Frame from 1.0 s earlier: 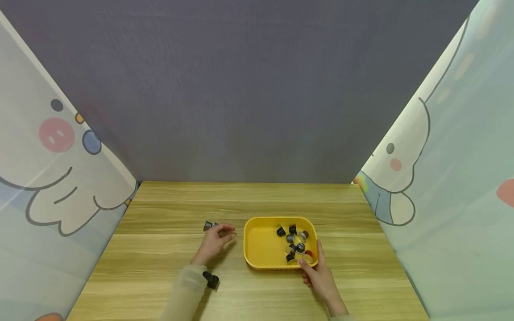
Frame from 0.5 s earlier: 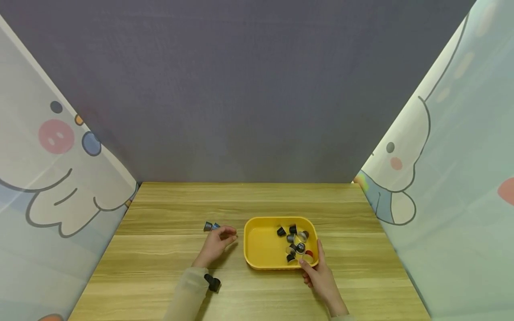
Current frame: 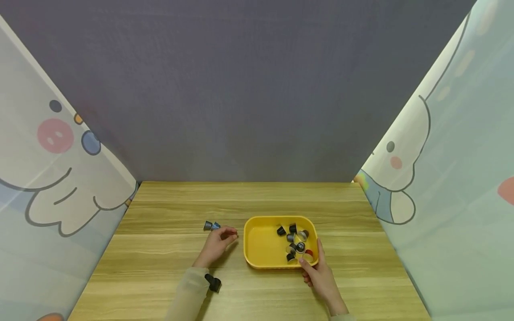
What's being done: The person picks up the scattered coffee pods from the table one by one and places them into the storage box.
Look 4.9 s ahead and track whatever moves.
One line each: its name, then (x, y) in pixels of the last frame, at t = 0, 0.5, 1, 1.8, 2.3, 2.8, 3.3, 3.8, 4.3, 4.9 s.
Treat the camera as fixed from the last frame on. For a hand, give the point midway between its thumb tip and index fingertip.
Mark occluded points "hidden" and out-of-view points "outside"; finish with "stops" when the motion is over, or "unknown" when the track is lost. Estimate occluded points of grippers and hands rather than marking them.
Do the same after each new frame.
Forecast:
blue coffee pod: (215, 226) (215, 226) (215, 226) (215, 226) (218, 227) (219, 230) (221, 231) (224, 224) (235, 222) (273, 221)
left hand: (234, 239) (234, 236) (229, 225) (217, 226) (219, 231) (220, 235) (220, 235) (222, 228) (235, 225) (276, 225)

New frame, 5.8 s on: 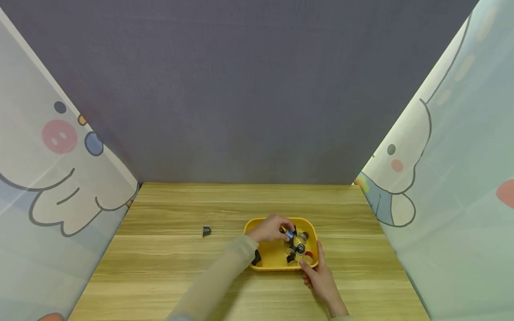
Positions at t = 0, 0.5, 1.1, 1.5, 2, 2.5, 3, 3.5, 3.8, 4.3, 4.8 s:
left hand: (292, 241) (290, 241) (287, 232) (281, 225) (263, 223) (242, 226) (234, 232) (220, 230) (211, 229) (209, 236) (208, 235)

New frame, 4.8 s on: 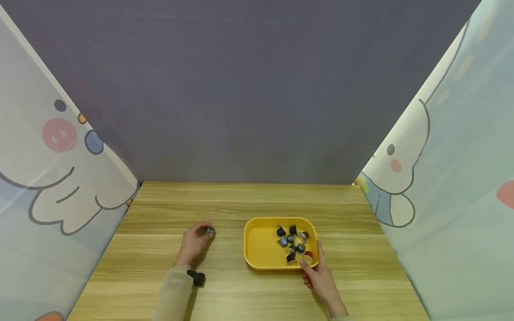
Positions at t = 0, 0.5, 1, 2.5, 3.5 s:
dark gray coffee pod: (211, 232) (218, 223) (238, 213) (281, 220) hidden
left hand: (208, 234) (215, 225) (236, 216) (283, 223) unknown

